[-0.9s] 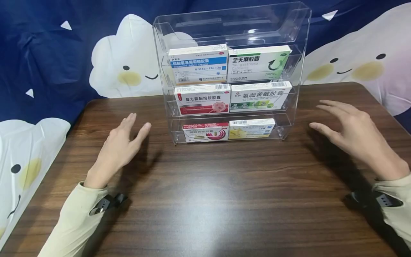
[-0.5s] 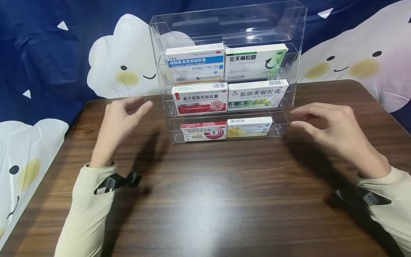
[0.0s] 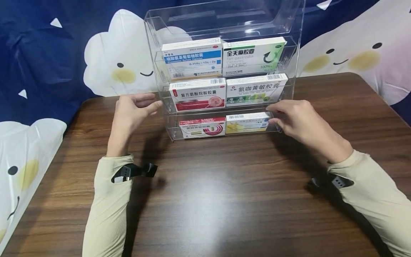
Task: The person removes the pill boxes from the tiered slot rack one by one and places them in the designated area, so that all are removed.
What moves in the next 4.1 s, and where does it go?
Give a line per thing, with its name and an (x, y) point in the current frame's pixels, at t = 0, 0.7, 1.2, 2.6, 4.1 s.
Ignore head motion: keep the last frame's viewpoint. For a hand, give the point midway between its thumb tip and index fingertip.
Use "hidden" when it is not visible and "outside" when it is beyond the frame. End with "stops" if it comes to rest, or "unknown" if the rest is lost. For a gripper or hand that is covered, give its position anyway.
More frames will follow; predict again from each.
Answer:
yellow and white pill box: (247, 124) (249, 121) (254, 115) (249, 149) (249, 145)
left hand: (163, 100) (169, 106) (171, 110) stops
right hand: (272, 116) (272, 113) (280, 106) (272, 139) (260, 150)

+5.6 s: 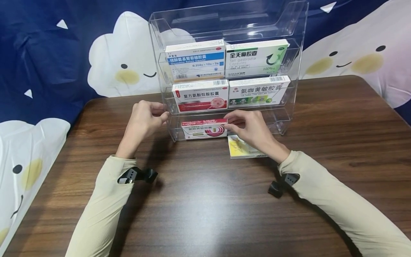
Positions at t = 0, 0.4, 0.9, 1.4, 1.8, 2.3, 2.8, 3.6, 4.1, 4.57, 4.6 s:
white pill box with pink rings: (205, 129) (206, 125) (208, 125) (206, 140) (205, 150) (204, 151) (207, 149) stops
right hand: (229, 123) (232, 119) (235, 119) (231, 132) (229, 138) (219, 160) (221, 154) (225, 157) (248, 113) (278, 86) (279, 85)

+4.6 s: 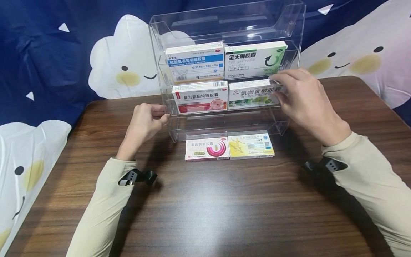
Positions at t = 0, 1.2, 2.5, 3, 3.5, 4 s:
white pill box with green cartoon strip: (258, 94) (262, 82) (260, 142) (264, 167) (263, 173) (263, 171)
right hand: (277, 86) (290, 75) (288, 133) (285, 150) (283, 157) (284, 150)

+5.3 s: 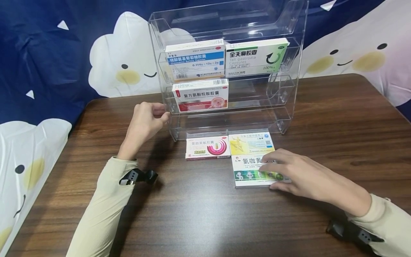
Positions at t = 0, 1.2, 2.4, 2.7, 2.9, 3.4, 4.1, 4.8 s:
red and white pill box: (201, 96) (201, 96) (209, 88) (212, 87) (215, 88) (218, 93) (216, 106) (211, 129)
right hand: (269, 181) (234, 92) (238, 84) (243, 84) (246, 86) (250, 91) (248, 104) (241, 127)

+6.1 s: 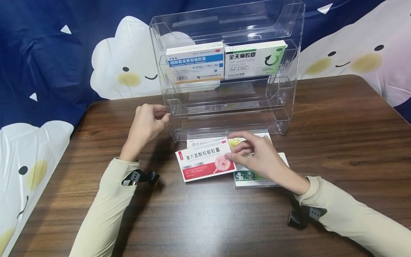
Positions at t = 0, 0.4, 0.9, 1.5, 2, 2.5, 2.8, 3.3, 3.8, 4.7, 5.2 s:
red and white pill box: (206, 160) (206, 170) (204, 176) (204, 177) (205, 175) (207, 172) stops
right hand: (232, 148) (228, 156) (227, 165) (215, 186) (218, 183) (219, 180) (218, 176) (252, 101) (273, 59) (278, 47) (277, 45)

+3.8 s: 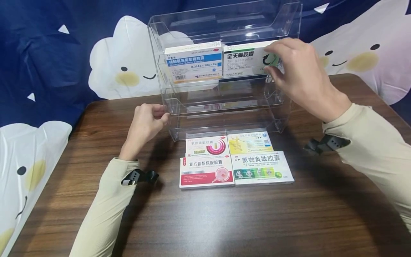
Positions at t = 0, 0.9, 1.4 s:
right hand: (271, 58) (275, 46) (275, 44)

